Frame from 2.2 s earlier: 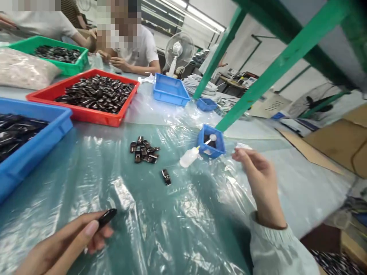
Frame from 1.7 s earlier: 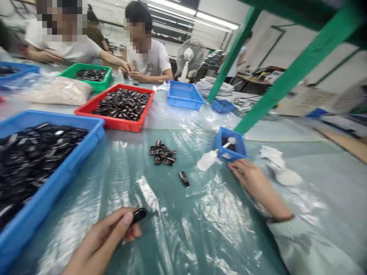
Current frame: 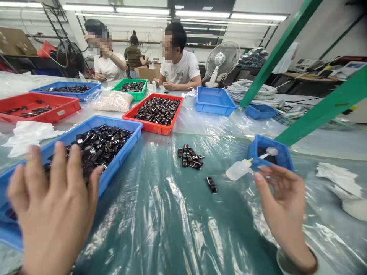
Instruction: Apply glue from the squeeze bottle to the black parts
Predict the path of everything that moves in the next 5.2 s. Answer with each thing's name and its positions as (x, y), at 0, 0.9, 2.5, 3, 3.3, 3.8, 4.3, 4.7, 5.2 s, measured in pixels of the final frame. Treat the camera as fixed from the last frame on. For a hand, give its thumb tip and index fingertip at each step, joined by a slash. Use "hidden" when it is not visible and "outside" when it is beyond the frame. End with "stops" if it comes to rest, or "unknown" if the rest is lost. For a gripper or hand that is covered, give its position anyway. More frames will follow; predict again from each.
translucent squeeze glue bottle: (239, 170) (235, 179) hidden (223, 222) (224, 223) (225, 223) (228, 219) (228, 219) (230, 222)
glossy black plastic part: (212, 185) (180, 214) (180, 218) (182, 220) (183, 222) (182, 223) (184, 215) stops
left hand: (103, 177)/(84, 145) (189, 207)/(188, 222) (185, 222)/(188, 212) (185, 226)/(189, 215) (186, 227)/(191, 216) (189, 230)/(190, 219) (180, 217)/(190, 210) (181, 220)/(191, 209) (182, 222)/(189, 212)
right hand: (256, 176)/(273, 168) (227, 180)/(227, 172) unknown

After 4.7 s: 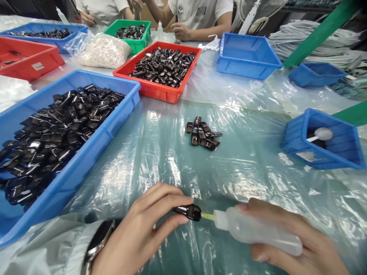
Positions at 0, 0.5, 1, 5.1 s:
translucent squeeze glue bottle: (258, 230) (257, 229) (257, 227) (254, 177)
glossy black plastic part: (189, 212) (188, 211) (188, 210) (193, 241)
right hand: (247, 242)/(243, 211) (246, 244)/(240, 212) (255, 234)/(243, 206) (208, 241)/(208, 251)

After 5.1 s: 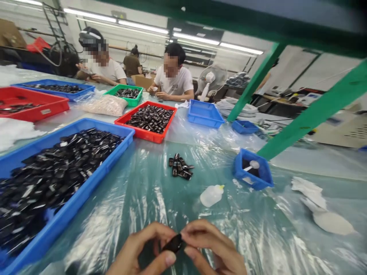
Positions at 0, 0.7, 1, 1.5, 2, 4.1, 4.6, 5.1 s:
translucent squeeze glue bottle: (212, 196) (212, 196) (212, 196) (213, 196) (212, 198) hidden hidden (204, 227)
glossy black plastic part: (173, 244) (173, 247) (76, 156) hidden hidden hidden hidden hidden
glossy black plastic part: hidden hidden hidden hidden (163, 182) (165, 218) (166, 221) (166, 222)
right hand: (184, 247)/(181, 242) (183, 255)/(177, 255) (221, 207)/(236, 189) (206, 198)/(207, 193) (207, 200)/(206, 192) unknown

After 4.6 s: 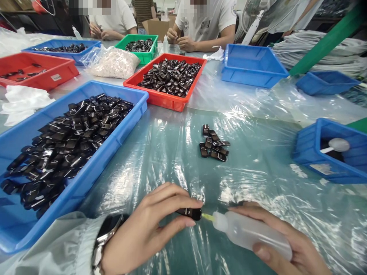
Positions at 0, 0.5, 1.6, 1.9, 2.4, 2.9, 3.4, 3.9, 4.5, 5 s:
translucent squeeze glue bottle: hidden (252, 236) (252, 231) (255, 232) (255, 233) (254, 231) (253, 232) (280, 180) (274, 178) (274, 178)
glossy black plastic part: (190, 213) (191, 215) (191, 207) (192, 209) (191, 210) (191, 210) (191, 210) (166, 169) (171, 178) (174, 185)
left hand: (193, 218)/(211, 202) (193, 220)/(211, 204) (188, 214)/(202, 201) (185, 209)/(202, 196) (186, 214)/(201, 206) (187, 214)/(203, 200) (186, 212)/(202, 202) (162, 174)/(169, 164) (168, 182)/(176, 172) (171, 190)/(181, 180)

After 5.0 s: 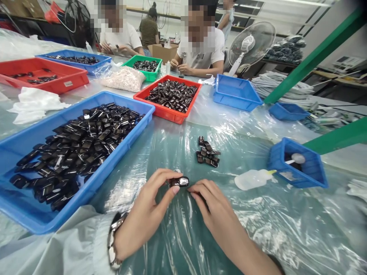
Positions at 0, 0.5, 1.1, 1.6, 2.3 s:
glossy black plastic part: (179, 182) (187, 191) (192, 201) hidden hidden
left hand: (177, 185)/(185, 177) (182, 196)/(193, 185) (181, 201)/(200, 191) (151, 149)/(154, 128) (200, 163)/(200, 159)
right hand: (195, 191)/(187, 195) (204, 190)/(202, 195) (201, 199)/(193, 195) (296, 183)/(321, 171) (247, 182)/(246, 175)

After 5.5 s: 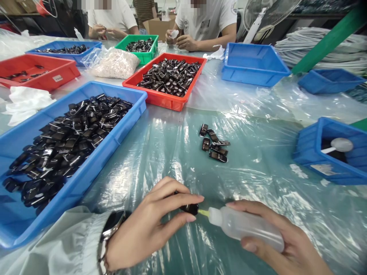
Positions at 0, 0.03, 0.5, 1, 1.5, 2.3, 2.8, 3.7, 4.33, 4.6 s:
translucent squeeze glue bottle: (246, 227) (246, 227) (246, 227) (244, 226) (247, 224) (250, 226) (250, 225) (254, 220) (268, 170) (268, 170)
glossy black plastic part: (190, 208) (190, 208) (190, 211) (187, 207) (191, 202) (190, 206) (189, 205) (182, 193) (176, 181) (177, 186)
left hand: (193, 215)/(211, 194) (193, 215)/(211, 194) (194, 217)/(213, 198) (192, 215)/(207, 199) (190, 209)/(207, 190) (189, 209)/(204, 190) (190, 210)/(204, 193) (183, 197)/(191, 185) (176, 187)/(180, 175) (177, 190)/(184, 178)
right hand: (233, 232)/(226, 210) (233, 233)/(226, 210) (234, 233)/(227, 211) (236, 224)/(228, 209) (234, 227)/(229, 207) (241, 235)/(235, 209) (239, 229)/(234, 206) (247, 218)/(240, 201) (274, 182)/(295, 167) (210, 189)/(204, 176)

